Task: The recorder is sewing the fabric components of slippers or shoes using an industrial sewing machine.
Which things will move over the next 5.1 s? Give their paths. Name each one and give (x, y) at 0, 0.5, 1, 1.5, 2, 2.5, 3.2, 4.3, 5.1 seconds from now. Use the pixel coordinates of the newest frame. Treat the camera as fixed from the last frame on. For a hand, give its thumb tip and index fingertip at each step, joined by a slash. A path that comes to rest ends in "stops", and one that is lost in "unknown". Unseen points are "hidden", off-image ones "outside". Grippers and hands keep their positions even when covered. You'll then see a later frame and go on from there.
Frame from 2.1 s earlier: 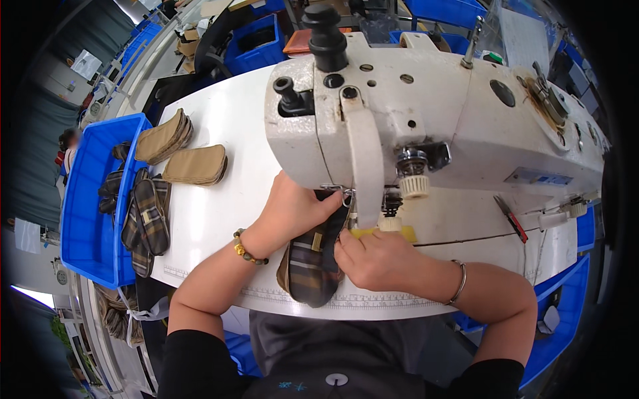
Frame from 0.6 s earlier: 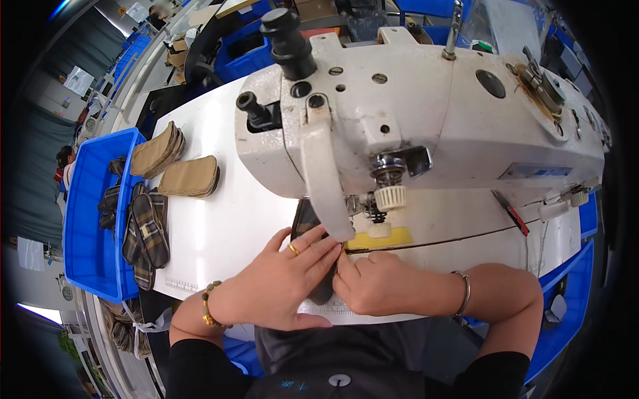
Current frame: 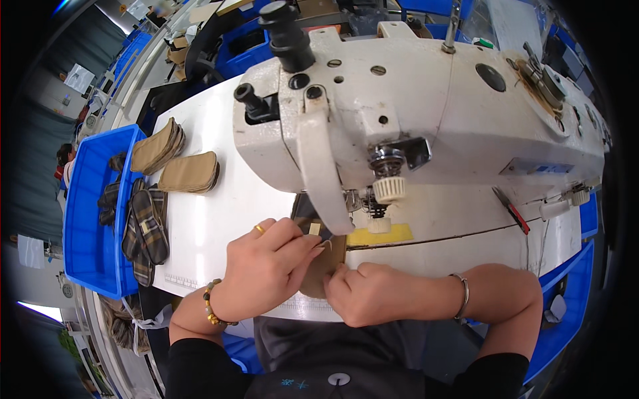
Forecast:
plaid fabric slipper piece with tan lining: (319, 237) (318, 234) (320, 225) (318, 204) (313, 212) (312, 211) (326, 203) (331, 199) (315, 175)
left hand: (309, 254)/(315, 240) (324, 277)/(341, 249) (336, 263)/(345, 238) (340, 236)/(344, 215) (325, 257)/(343, 237) (331, 258)/(346, 238) (323, 223)/(329, 207) (324, 206)/(326, 200) (324, 206)/(321, 197)
right hand: (353, 292)/(352, 280) (346, 295)/(350, 286) (352, 288)/(351, 277) (355, 264)/(355, 251) (356, 275)/(351, 257) (358, 281)/(353, 265) (354, 244)/(355, 236) (357, 209)/(359, 210) (361, 217)/(356, 207)

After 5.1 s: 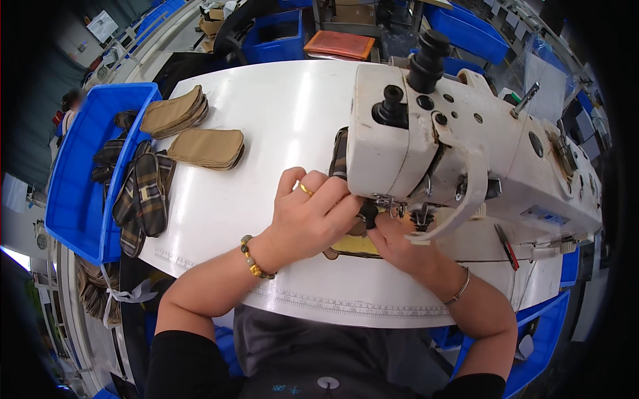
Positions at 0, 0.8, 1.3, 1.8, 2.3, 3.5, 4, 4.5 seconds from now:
plaid fabric slipper piece with tan lining: (344, 180) (335, 181) (334, 183) (333, 184) (349, 210) (350, 212) (343, 197) (337, 158)
left hand: (350, 211)/(352, 202) (352, 216)/(331, 216) (345, 233)/(357, 213) (355, 231)/(364, 208) (347, 231)/(357, 220) (350, 219)/(358, 212) (362, 208)/(360, 196) (360, 208)/(362, 199)
right hand: (375, 229)/(374, 218) (374, 230)/(377, 223) (375, 233)/(378, 228) (378, 230)/(383, 234) (373, 262)/(364, 237) (367, 241)/(364, 226) (377, 233)/(367, 221) (381, 220)/(370, 204)

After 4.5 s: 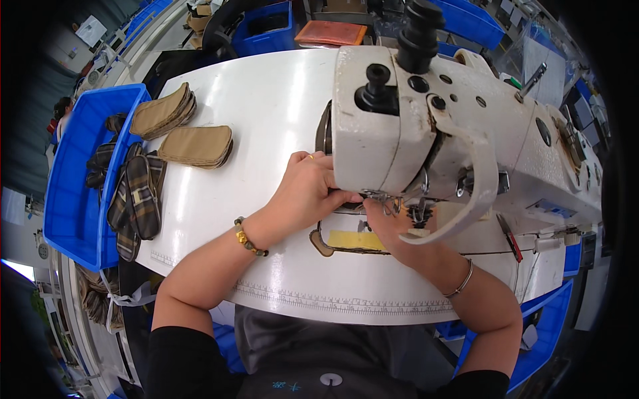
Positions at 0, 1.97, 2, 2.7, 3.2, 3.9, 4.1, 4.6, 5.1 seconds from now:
plaid fabric slipper piece with tan lining: (329, 150) (283, 161) (280, 160) (278, 170) (273, 181) (282, 180) (285, 190) (289, 189) (295, 193)
left hand: (355, 200)/(357, 191) (352, 199)/(358, 179) (353, 197)/(359, 177) (347, 204)/(350, 184) (344, 200)/(348, 180) (327, 215)/(332, 206) (330, 225)/(339, 217) (329, 221)/(335, 208) (325, 215)/(340, 197)
right hand: (378, 212)/(366, 196) (374, 243)/(364, 221) (375, 242)/(363, 221) (370, 243)/(358, 219) (368, 243)/(358, 219) (369, 243)/(359, 219) (373, 244)/(363, 227) (356, 218)/(360, 217) (367, 214)/(369, 212)

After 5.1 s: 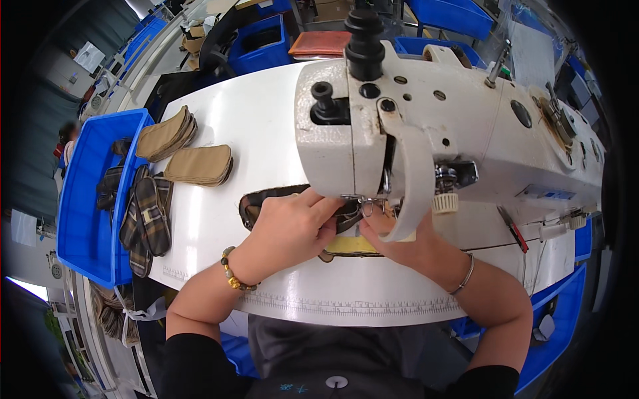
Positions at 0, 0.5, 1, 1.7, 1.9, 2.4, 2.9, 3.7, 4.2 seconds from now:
plaid fabric slipper piece with tan lining: (295, 203) (307, 228) (311, 243) (307, 229) (306, 224) (302, 224) (308, 225) (317, 247) (313, 258)
left hand: (325, 222)/(337, 204) (318, 193)/(329, 179) (327, 215)/(334, 212) (336, 225)/(344, 213) (332, 225)/(351, 212) (338, 236)/(355, 218) (336, 226)/(349, 214) (343, 226)/(351, 210) (336, 221)/(344, 210)
right hand: (366, 218)/(368, 217) (368, 221)/(368, 222) (362, 256)/(365, 256) (367, 253)/(363, 249) (369, 248)/(371, 246) (366, 251)/(366, 249) (373, 248)/(373, 248) (372, 236)/(366, 231) (368, 237)/(358, 225)

